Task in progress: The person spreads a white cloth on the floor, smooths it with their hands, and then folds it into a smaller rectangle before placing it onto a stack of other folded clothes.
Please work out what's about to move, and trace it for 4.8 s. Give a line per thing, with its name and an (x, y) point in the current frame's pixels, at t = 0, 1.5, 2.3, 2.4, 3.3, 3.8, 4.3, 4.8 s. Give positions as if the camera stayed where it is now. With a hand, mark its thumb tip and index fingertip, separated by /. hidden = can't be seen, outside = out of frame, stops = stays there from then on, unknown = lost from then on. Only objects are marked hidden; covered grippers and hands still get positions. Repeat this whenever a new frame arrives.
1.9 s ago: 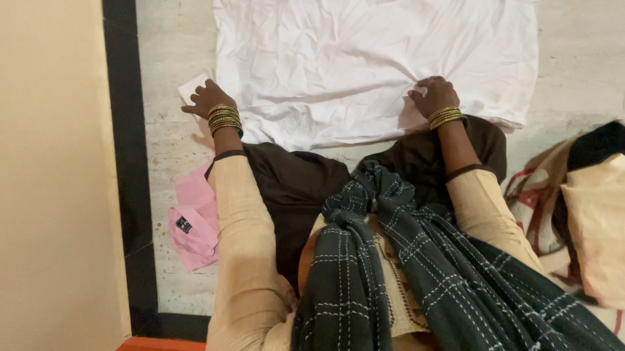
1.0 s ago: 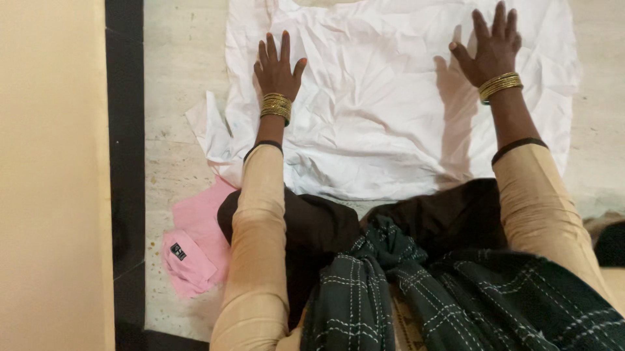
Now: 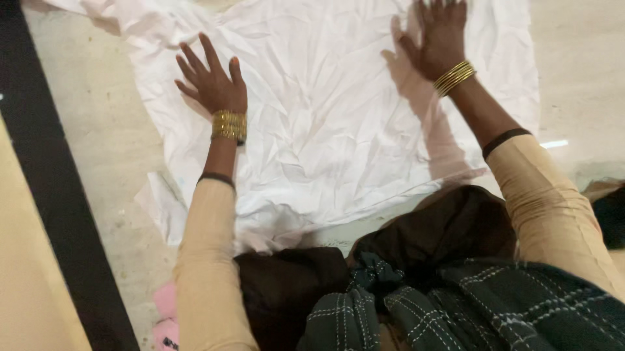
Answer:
white long-sleeved shirt: (337, 98) (330, 197) (323, 223) (317, 221) (305, 228) (305, 196) (306, 192) (305, 189)
left hand: (237, 56)/(202, 35) (341, 250)/(302, 230) (187, 300)/(164, 287) (202, 301)/(166, 288) (166, 290)/(163, 286) (157, 231)/(158, 225) (174, 196)/(172, 192) (154, 210)/(152, 216)
right hand: (396, 31)/outside (463, 226)/(474, 193) (343, 275)/(340, 255) (342, 279)/(332, 262) (336, 284)/(326, 271) (329, 288)/(321, 276) stops

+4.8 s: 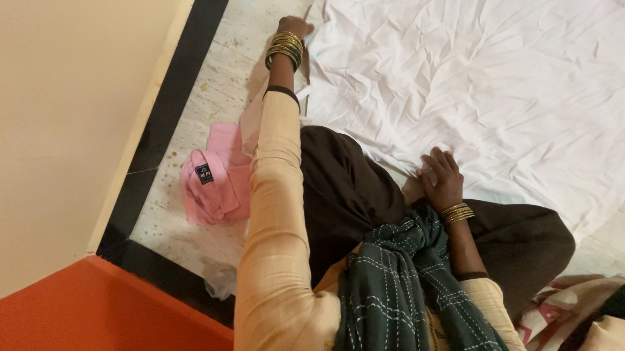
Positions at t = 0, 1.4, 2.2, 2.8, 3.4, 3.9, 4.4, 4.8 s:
white long-sleeved shirt: (469, 83) (493, 113) (509, 88) (513, 76) (512, 70) (520, 61) (524, 65) (491, 78)
left hand: (306, 32)/(301, 36) (371, 41)/(361, 17) (429, 54)/(411, 9) outside (474, 51)/(472, 6) (481, 46)/(475, 2) (475, 47)/(468, 5) (458, 117)/(458, 78)
right hand: (421, 173)/(425, 156) (526, 147)/(548, 132) (574, 101)/(613, 93) (561, 102)/(605, 89) outside (569, 115)/(613, 84) (614, 144)/outside (577, 168)/(618, 159)

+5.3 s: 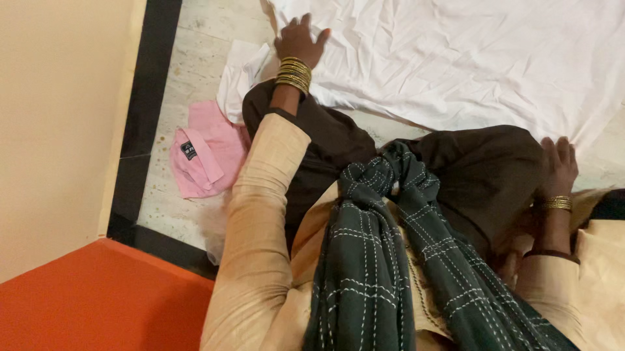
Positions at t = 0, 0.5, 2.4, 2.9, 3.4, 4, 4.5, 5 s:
white long-sleeved shirt: (449, 44) (461, 76) outside outside outside outside (481, 2) (465, 12)
left hand: (331, 35)/(309, 18) (325, 113)/(317, 94) outside (450, 72)/(444, 29) (456, 69)/(450, 22) (480, 69)/(477, 15) (473, 65)/(476, 22) (414, 49)/(396, 9)
right hand: (539, 147)/(549, 134) (569, 168)/(563, 170) unknown

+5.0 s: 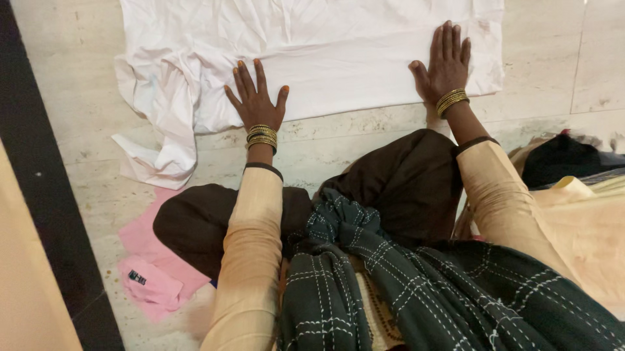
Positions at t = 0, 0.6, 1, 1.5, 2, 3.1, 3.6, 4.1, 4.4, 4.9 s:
white long-sleeved shirt: (312, 44) (315, 32) (316, 46) (321, 66) (312, 56) (328, 41) (332, 25) (318, 43) (332, 55) (330, 62)
left hand: (287, 86)/(256, 60) (330, 99)/(308, 69) (364, 92)/(350, 61) (362, 119)/(364, 109) (364, 87)/(354, 61) unknown
right hand: (412, 63)/(442, 28) (434, 84)/(462, 50) (407, 82)/(427, 46) (393, 105)/(396, 102) (396, 84)/(406, 49) (374, 99)/(377, 85) (380, 88)/(381, 80) (397, 46)/(368, 45) (384, 70)/(390, 56) (416, 66)/(415, 45)

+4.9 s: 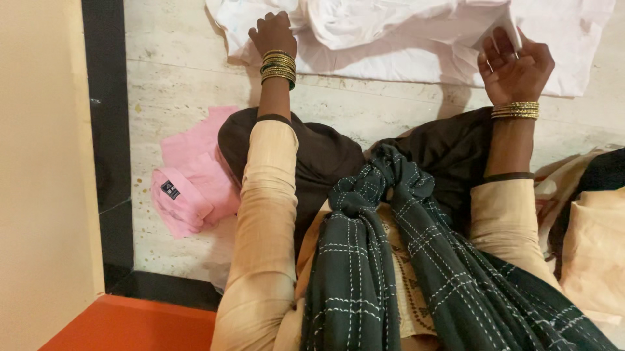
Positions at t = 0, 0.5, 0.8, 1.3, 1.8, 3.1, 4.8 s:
white long-sleeved shirt: (410, 27) (410, 30) (412, 25) (414, 13) (423, 11) (414, 19) outside
left hand: (286, 29)/(283, 24) (282, 27)/(281, 22) (279, 23)/(280, 22) (275, 19)/(277, 19) (252, 23)/(255, 23) (303, 42)/(300, 39) (394, 66)/(379, 22)
right hand: (507, 52)/(510, 30) (526, 27)/(523, 25) (519, 30)/(519, 40) outside outside (599, 26)/(595, 30) unknown

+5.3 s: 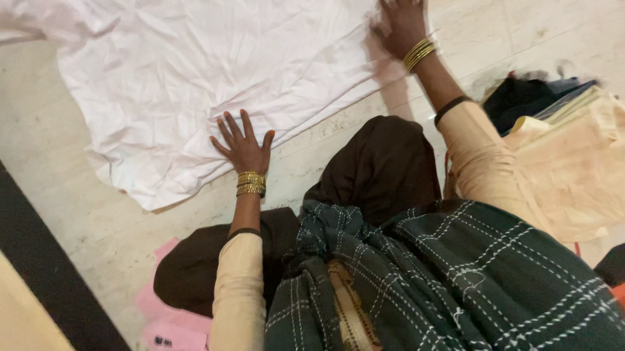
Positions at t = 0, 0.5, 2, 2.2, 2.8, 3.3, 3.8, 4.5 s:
white long-sleeved shirt: (239, 68) (228, 86) (242, 80) (239, 72) (258, 75) (255, 77) (275, 72) (260, 86)
left hand: (274, 131)/(242, 110) (283, 123)/(253, 102) (290, 124)/(261, 102) (291, 124)/(262, 101) (286, 120)/(260, 96) (258, 120)/(226, 106) (269, 124)/(238, 108) (168, 151)/(139, 163)

